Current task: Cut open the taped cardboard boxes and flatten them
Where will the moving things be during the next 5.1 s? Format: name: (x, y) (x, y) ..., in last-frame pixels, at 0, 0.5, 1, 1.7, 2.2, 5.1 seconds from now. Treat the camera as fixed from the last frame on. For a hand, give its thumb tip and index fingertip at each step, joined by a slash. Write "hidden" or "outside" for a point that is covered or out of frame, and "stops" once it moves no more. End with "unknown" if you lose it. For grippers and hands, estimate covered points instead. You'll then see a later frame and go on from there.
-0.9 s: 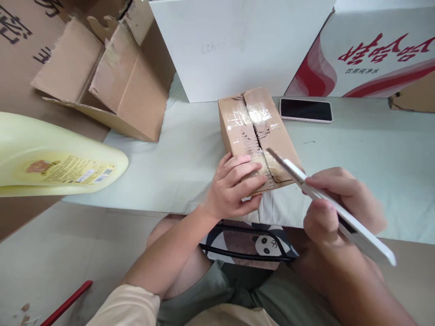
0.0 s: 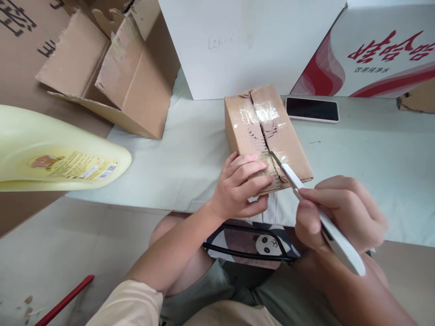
small taped cardboard box: (266, 139) (266, 139) (268, 139) (269, 140) (262, 140) (267, 203)
white utility knife: (318, 214) (310, 206) (330, 225) (351, 242) (387, 179) hidden
left hand: (261, 192)/(272, 181) (263, 190)/(272, 181) (264, 191)/(271, 183) (263, 191)/(270, 183) (264, 196)/(259, 177) (216, 189)/(225, 167)
right hand: (297, 194)/(293, 203) (294, 192)/(292, 201) (305, 203)/(300, 209) (314, 206)/(306, 217) (370, 171)/(352, 163) (322, 168)/(289, 156)

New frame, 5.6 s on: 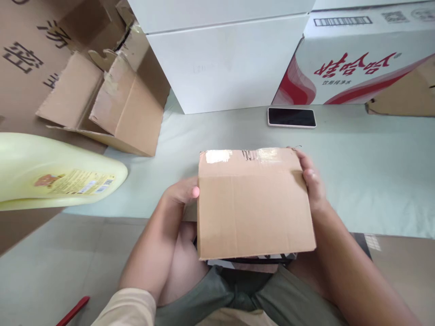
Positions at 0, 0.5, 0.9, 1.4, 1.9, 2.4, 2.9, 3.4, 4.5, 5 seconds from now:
small taped cardboard box: (256, 204) (249, 192) (237, 160) (241, 165) (238, 165) (236, 149) (244, 150) (240, 160) (240, 173) (236, 178)
right hand: (305, 169)/(286, 152) (300, 165)/(292, 146) (298, 166)/(295, 147) (275, 175)/(279, 155) (281, 170)/(279, 154) (263, 182)/(265, 174) (243, 192)/(247, 192) (239, 201)/(241, 201) (300, 161)/(300, 156) unknown

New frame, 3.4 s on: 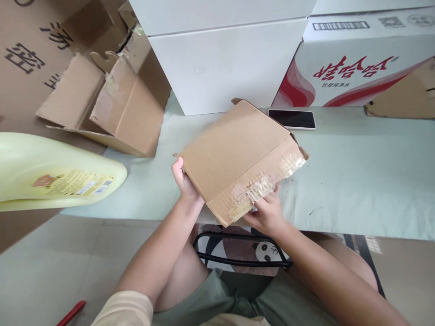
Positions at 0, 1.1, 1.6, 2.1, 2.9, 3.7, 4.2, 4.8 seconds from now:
small taped cardboard box: (241, 161) (240, 174) (236, 179) (309, 146) outside outside outside (422, 87)
left hand: (181, 155)/(202, 153) (166, 155)/(193, 149) (175, 159)/(190, 150) (168, 148)/(198, 139) (187, 146)/(205, 149) (187, 146)/(205, 149) (190, 143)/(204, 147) (194, 142)/(208, 148)
right hand: (240, 202)/(241, 202) (301, 162)/(301, 157) unknown

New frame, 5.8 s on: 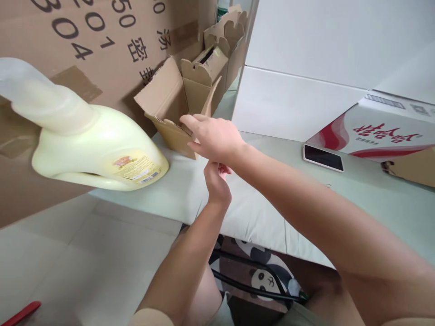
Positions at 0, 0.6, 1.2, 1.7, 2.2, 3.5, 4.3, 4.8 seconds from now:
white utility knife: (318, 194) (318, 194) (318, 194) (318, 194) (318, 194) (318, 194) (316, 196) (378, 204)
brown cardboard box with open flaps: (178, 109) (260, 165) (266, 202) (267, 205) (254, 179) (267, 194) (265, 195) (278, 200)
left hand: (217, 157)/(220, 171) (197, 148)/(194, 143) (280, 159)/(261, 148) (270, 179)/(281, 174) (237, 153)/(241, 150) (278, 186)/(280, 170) (269, 183)/(273, 169) (276, 188)/(280, 175)
right hand: (196, 139)/(184, 132) (310, 196)/(309, 200) (320, 236)/(335, 213) (327, 250)/(318, 223) (325, 222)/(297, 203) (323, 239)/(309, 211) (304, 202)/(308, 207) (372, 206)/(366, 201)

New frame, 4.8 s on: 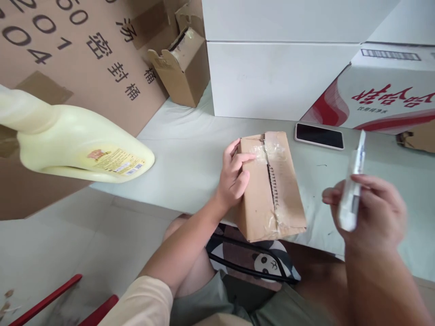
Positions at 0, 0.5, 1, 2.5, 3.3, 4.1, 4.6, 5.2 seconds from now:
white utility knife: (353, 181) (329, 184) (304, 186) (300, 191) (291, 188) (298, 193) (303, 197) (303, 196)
left hand: (246, 172)/(254, 158) (258, 180)/(261, 161) stops

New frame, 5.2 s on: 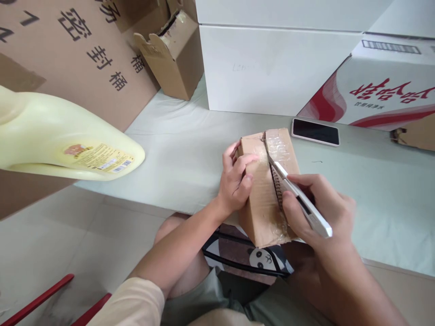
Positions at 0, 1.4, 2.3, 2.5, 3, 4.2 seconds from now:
white utility knife: (299, 195) (324, 215) (313, 196) (312, 193) (308, 188) (297, 174)
brown cardboard box with open flaps: (267, 187) (270, 187) (269, 175) (269, 172) (268, 168) (265, 142)
left hand: (251, 177)/(256, 159) (250, 177)/(257, 157) (246, 163)/(253, 149) (246, 160)/(252, 147) (261, 205)/(275, 174) (256, 187)/(269, 172)
right hand: (289, 193)/(288, 189) (310, 205)/(307, 207) (299, 210)/(305, 197) (294, 209)/(303, 195) (293, 211)/(301, 191) (280, 185)/(290, 171)

